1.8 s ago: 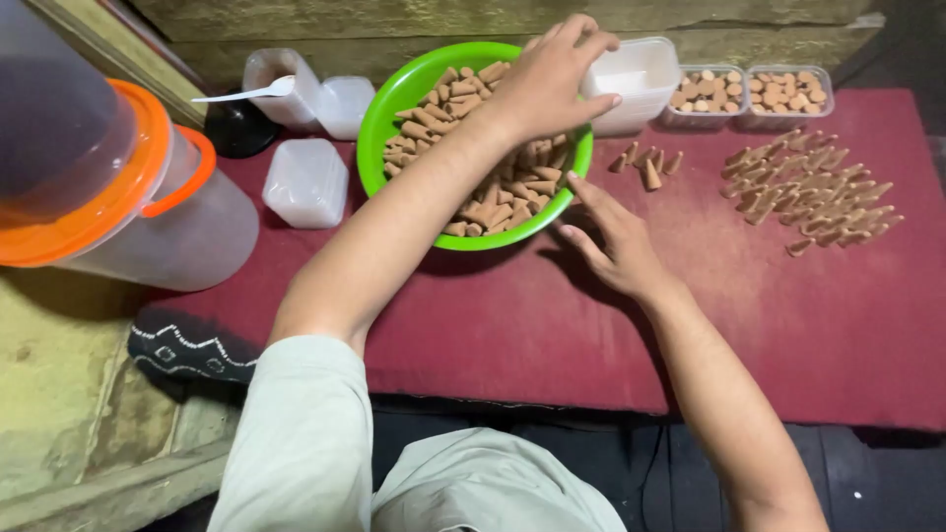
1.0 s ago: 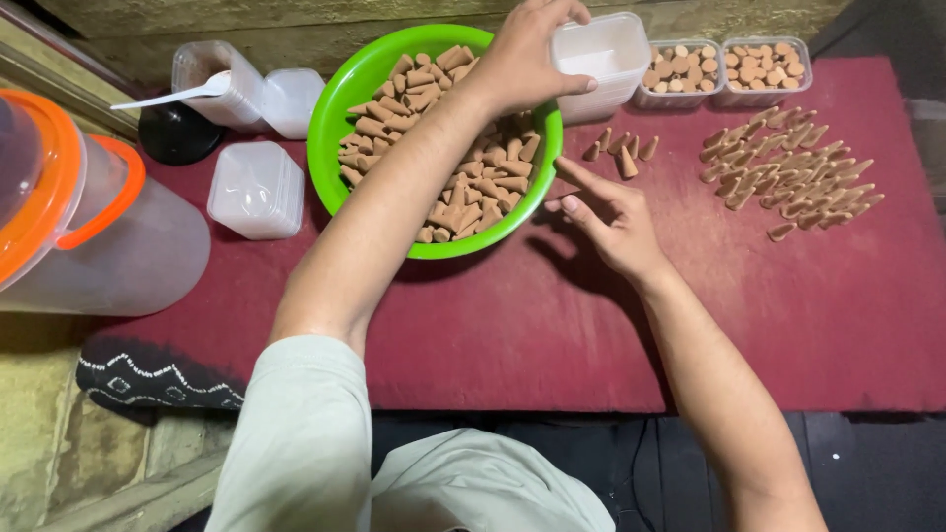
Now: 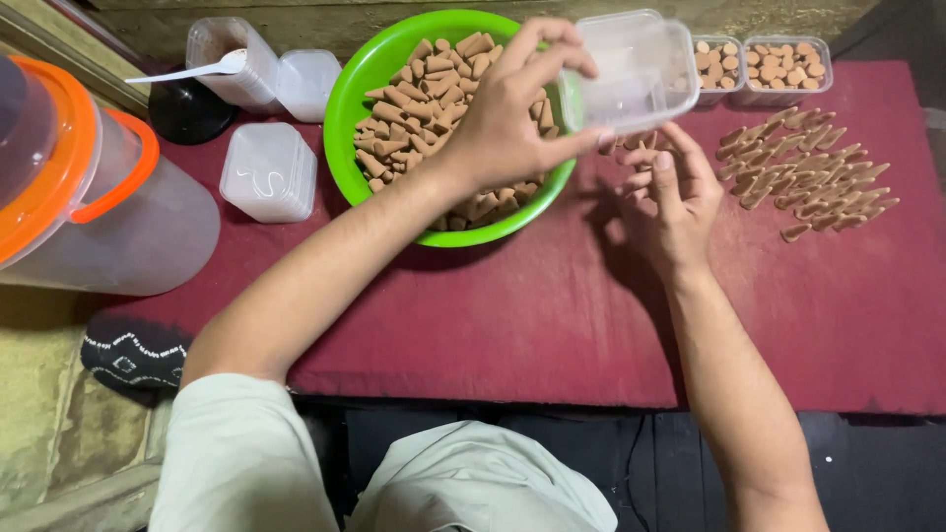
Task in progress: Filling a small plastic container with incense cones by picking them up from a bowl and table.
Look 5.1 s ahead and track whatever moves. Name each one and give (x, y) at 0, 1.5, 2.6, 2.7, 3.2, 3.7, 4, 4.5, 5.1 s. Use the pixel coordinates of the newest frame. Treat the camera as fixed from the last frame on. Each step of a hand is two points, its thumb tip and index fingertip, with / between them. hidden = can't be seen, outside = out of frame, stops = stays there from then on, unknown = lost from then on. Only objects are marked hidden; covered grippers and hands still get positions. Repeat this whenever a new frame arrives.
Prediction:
small clear plastic container: (628, 77) (592, 292) (588, 286) (587, 282) (583, 253) (583, 249) (583, 250) (584, 251) (585, 259)
brown incense cone: (644, 159) (644, 159) (644, 170) (642, 171) (630, 178) (605, 242) (597, 249) stops
left hand: (605, 137)/(591, 78) (570, 335)/(582, 267) (547, 317)/(568, 273) (546, 312)/(567, 269) (548, 285)/(567, 234) (550, 281)/(564, 225) (549, 283)/(564, 226) (550, 284)/(568, 229) (551, 288)/(567, 243)
right hand: (659, 158)/(662, 122) (626, 191)/(638, 223) (636, 181)/(649, 155) (635, 183)/(647, 156) (639, 174)/(645, 164) (608, 229)/(612, 225) (603, 239)/(603, 235) (605, 242)/(601, 238) (607, 246)/(601, 241)

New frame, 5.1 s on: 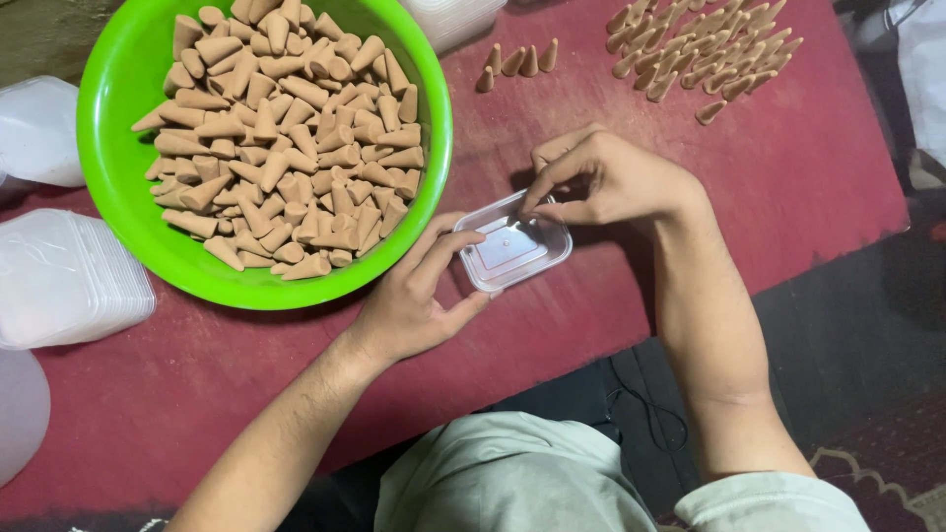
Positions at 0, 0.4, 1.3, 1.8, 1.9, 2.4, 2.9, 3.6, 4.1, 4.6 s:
small clear plastic container: (511, 242) (522, 257) (527, 268) (524, 269) (524, 268) (524, 268) (525, 268) (536, 276) stops
brown incense cone: (520, 214) (538, 243) stops
brown incense cone: (548, 56) (548, 56) (565, 62) (523, 228) (516, 243) (522, 245) (523, 243) (531, 250) stops
brown incense cone: (485, 80) (485, 80) (485, 80) (485, 80) (485, 80) (485, 80) (485, 80) (485, 80) (492, 83) (500, 114)
left hand: (486, 284)/(485, 235) (493, 300)/(488, 258) (498, 309)/(494, 253) (498, 308)/(491, 237) (494, 308)/(494, 233) (497, 309)/(494, 234) (501, 310)/(496, 236) (536, 268)/(529, 226) (478, 80)/(486, 90) (503, 113)/(485, 120)
right hand: (530, 215)/(521, 213) (564, 73)/(556, 76) (571, 62)/(579, 62) (537, 219)/(536, 208) (520, 238)/(519, 235) (527, 249)/(523, 245) (530, 247)/(525, 241) (566, 92)/(570, 102) stops

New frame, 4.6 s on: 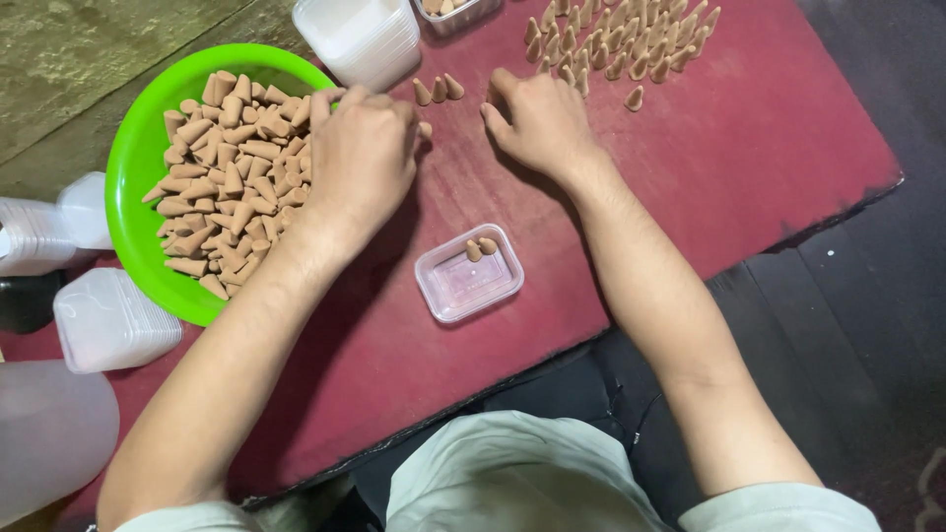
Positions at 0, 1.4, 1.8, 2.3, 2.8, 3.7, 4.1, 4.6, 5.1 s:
brown incense cone: (424, 133) (456, 260) (458, 258) (458, 258) (458, 258) (458, 258) (458, 258) hidden hidden
brown incense cone: (439, 90) (439, 90) (439, 90) hidden hidden hidden (469, 271) (482, 287) (482, 287)
brown incense cone: (454, 87) (454, 87) (454, 87) (454, 89) (457, 106) stops
left hand: (422, 132)/(408, 141) (442, 258)/(435, 250) (407, 89)/(413, 92) (421, 86)/(425, 94) (435, 113)/(429, 119) (433, 262)/(421, 268) (433, 270)/(429, 266) (432, 280)/(450, 288) (436, 281)/(452, 262)
right hand: (488, 106)/(502, 105) (485, 108)/(499, 104) (482, 108)/(485, 93) (466, 110)/(456, 75) (465, 108)/(475, 105) stops

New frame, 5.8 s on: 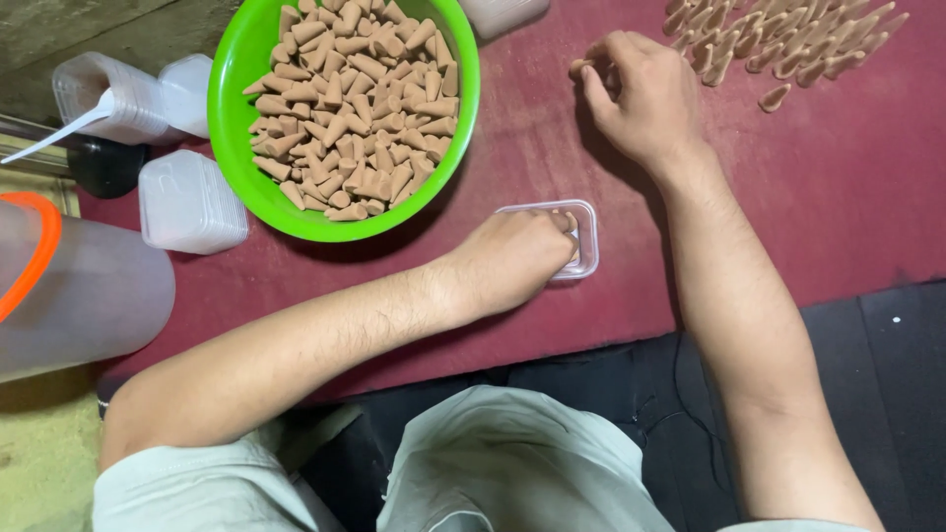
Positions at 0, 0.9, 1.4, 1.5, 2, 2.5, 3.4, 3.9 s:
brown incense cone: (578, 68) (586, 53) (573, 69) (568, 99) (532, 228) (529, 239) stops
left hand: (540, 253)/(544, 256) (525, 259)/(546, 263) (533, 236)/(539, 224) (526, 238)/(517, 235) (503, 245)/(504, 246) (506, 246)/(503, 248) (471, 237)/(473, 228) (473, 244)/(468, 235)
right hand: (582, 67)/(593, 67) (598, 50)/(597, 53) (580, 64)/(586, 66) (569, 94)/(584, 90) (546, 244)/(532, 237) (535, 245)/(529, 237) (531, 251)/(518, 234) (539, 155)/(546, 142)

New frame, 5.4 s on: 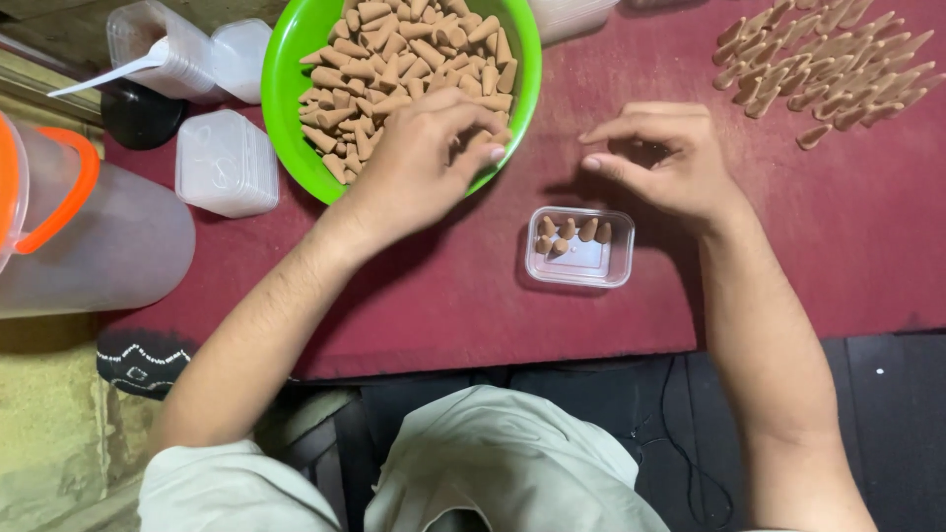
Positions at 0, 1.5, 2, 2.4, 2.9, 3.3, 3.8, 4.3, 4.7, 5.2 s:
brown incense cone: (495, 139) (623, 136) (628, 138) (604, 164) hidden hidden hidden (606, 252) stops
left hand: (501, 145)/(503, 139) (572, 257)/(585, 250) (597, 242)/(594, 231) (614, 180)/(609, 157) (608, 242)/(627, 224) (601, 261)/(590, 257) (596, 278)/(601, 244) (476, 118)/(488, 101) (479, 106)/(482, 99) (576, 250)/(597, 231)
right hand: (583, 162)/(585, 146) (622, 136)/(639, 126) (631, 131)/(645, 123) (614, 163)/(619, 150) (663, 99)/(655, 102) (651, 100)/(645, 103) (650, 97)/(642, 104) (649, 94)/(643, 104) (646, 94)/(641, 101) (645, 71)/(647, 85)

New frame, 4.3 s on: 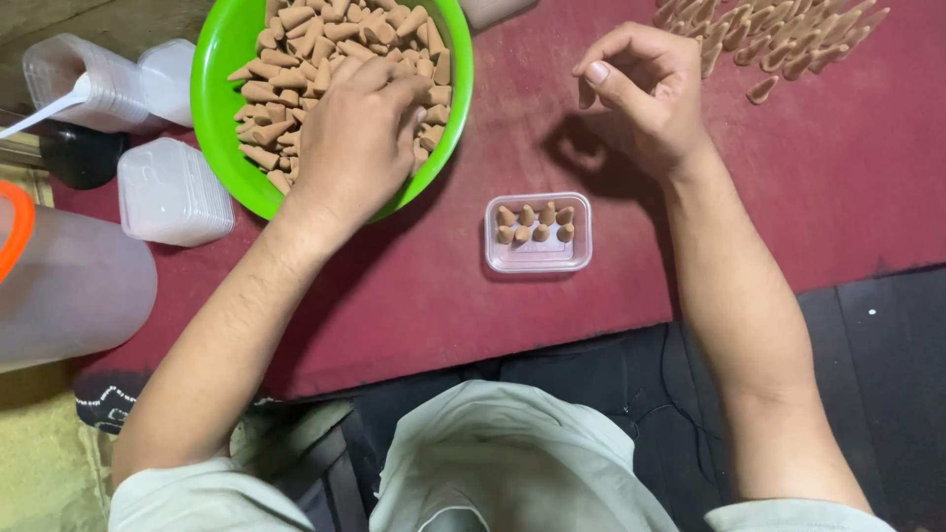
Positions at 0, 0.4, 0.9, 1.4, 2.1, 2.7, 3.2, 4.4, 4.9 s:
brown incense cone: hidden hidden (563, 225) (566, 237) (568, 252) stops
brown incense cone: hidden hidden hidden hidden hidden hidden (546, 211) (553, 254) (553, 254)
left hand: (415, 111)/(424, 93) (416, 98)/(417, 91) (533, 235)/(550, 213) (554, 250)/(559, 245) (501, 180)/(505, 164) (426, 112)/(436, 96) (544, 219)/(531, 204) (518, 230)/(537, 204) (397, 100)/(397, 87)
right hand: (583, 64)/(580, 75) (581, 65)/(578, 72) (580, 41)/(585, 55) (567, 51)/(570, 72) (567, 54)/(569, 71) (567, 50)/(571, 69) (563, 49)/(570, 75) (563, 62)/(567, 76) (569, 64)/(573, 73)

